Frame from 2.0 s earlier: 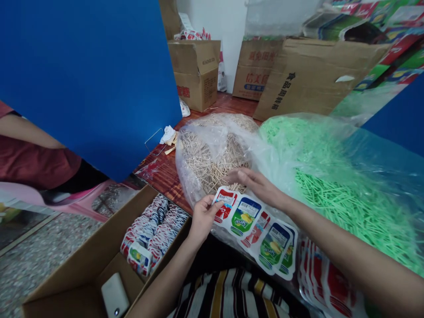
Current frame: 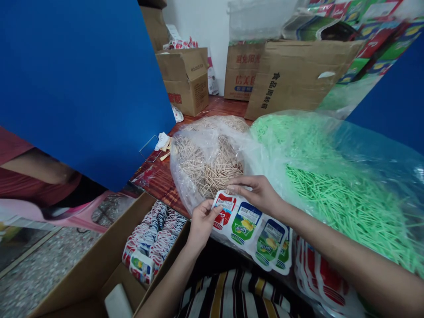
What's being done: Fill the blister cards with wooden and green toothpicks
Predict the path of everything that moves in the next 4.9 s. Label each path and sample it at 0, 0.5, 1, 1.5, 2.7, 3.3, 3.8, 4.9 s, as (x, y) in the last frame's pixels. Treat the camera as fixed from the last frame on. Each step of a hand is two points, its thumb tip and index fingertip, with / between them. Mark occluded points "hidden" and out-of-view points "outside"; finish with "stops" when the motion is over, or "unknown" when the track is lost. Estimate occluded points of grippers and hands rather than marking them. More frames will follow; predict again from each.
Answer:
Cola and Sprite twin pouch card: (237, 217) (235, 216) (236, 219) (250, 222) (274, 229) (282, 225) (289, 235) (235, 227)
left hand: (222, 206)/(222, 206) (220, 207)/(220, 206) (223, 207)/(223, 206) (240, 212)/(237, 208) (268, 226)/(263, 221) (260, 226)/(276, 227) (268, 234)/(284, 234) (223, 218)/(220, 222)
right hand: (230, 189)/(225, 186) (235, 172)/(229, 168) (233, 212)/(225, 195) (249, 213)/(241, 207) (271, 217)/(268, 218) (303, 252)/(288, 241) (317, 265)/(292, 248) (223, 174)/(225, 173)

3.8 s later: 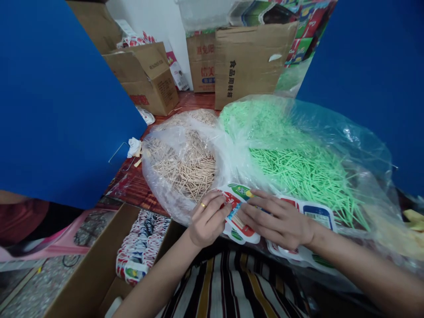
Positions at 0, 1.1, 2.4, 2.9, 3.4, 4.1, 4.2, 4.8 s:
Cola and Sprite twin pouch card: (239, 208) (205, 214) (227, 220) (226, 219) (229, 220) (244, 203) (247, 202) (251, 190)
left hand: (224, 212)/(236, 209) (193, 208)/(192, 212) (217, 212)/(216, 208) (218, 214)/(216, 211) (221, 215)/(218, 212) (246, 198)/(241, 195) (252, 198)/(246, 194) (256, 185)/(249, 183)
right hand: (258, 227)/(241, 218) (196, 167)/(199, 166) (221, 194)/(216, 187) (224, 198)/(217, 198) (228, 213)/(215, 208) (248, 190)/(252, 196) (251, 190)/(256, 196) (297, 171)/(293, 169)

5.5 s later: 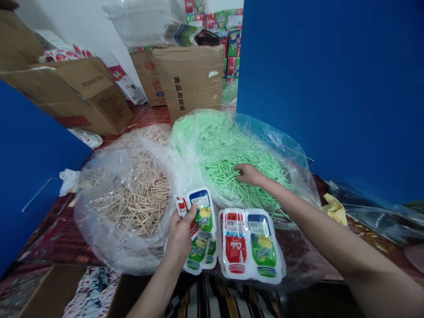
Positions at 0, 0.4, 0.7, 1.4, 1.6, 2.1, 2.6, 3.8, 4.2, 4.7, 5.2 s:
Cola and Sprite twin pouch card: (195, 213) (199, 215) (197, 214) (194, 213) (197, 216) (199, 213) (199, 212) (203, 209) (204, 206) (202, 207) (200, 209)
bunch of green toothpicks: hidden hidden hidden (242, 163) (244, 165) (241, 164) (241, 165) (211, 180) (203, 184) hidden hidden
left hand: (198, 204)/(196, 200) (203, 206)/(199, 201) (202, 206)/(200, 203) (196, 204)/(196, 200) (201, 207)/(201, 204) (202, 204)/(202, 206) (201, 202)/(200, 201) (206, 203)/(206, 200) (204, 201)/(205, 197) (201, 201)/(203, 198) (200, 201)/(202, 200)
right hand: (239, 176)/(234, 172) (232, 178)/(230, 175) (231, 169)/(234, 171) (234, 161)/(233, 168) (242, 155)/(239, 163) (234, 167)/(232, 169) (235, 164)/(234, 166) (206, 181)/(201, 187) (208, 180)/(203, 176) (209, 184)/(198, 175) (206, 202)/(202, 191)

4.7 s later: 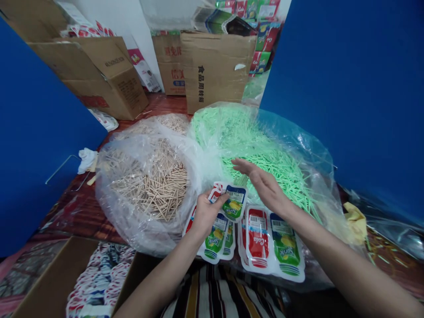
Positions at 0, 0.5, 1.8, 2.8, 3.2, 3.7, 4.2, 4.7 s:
Cola and Sprite twin pouch card: (227, 201) (228, 202) (254, 200) (270, 237) (272, 241) (281, 258) (286, 275) hidden
stack of filled twin pouch cards: (272, 244) (272, 244) (272, 244) (272, 244) (273, 249) (276, 258) (279, 261) (287, 258)
left hand: (228, 195)/(227, 192) (228, 195)/(227, 193) (247, 197)/(242, 189) (266, 235)/(250, 225) (273, 235)/(261, 222) (283, 264)/(272, 244) (281, 279)/(265, 235) (279, 300)/(256, 215)
right hand: (244, 178)/(231, 168) (237, 196)/(233, 185) (264, 198)/(266, 162) (284, 235)/(293, 216) (282, 240)/(282, 220) (291, 261)/(296, 227) (293, 283)/(287, 253) (297, 291)/(309, 241)

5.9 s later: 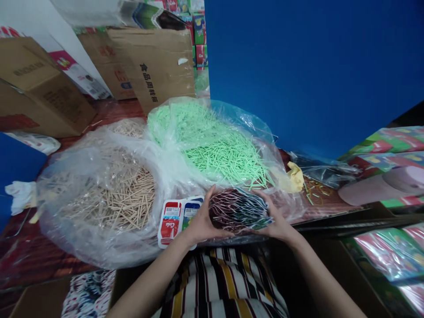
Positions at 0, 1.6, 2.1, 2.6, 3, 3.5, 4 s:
stack of filled twin pouch cards: (240, 211) hidden hidden outside outside outside outside

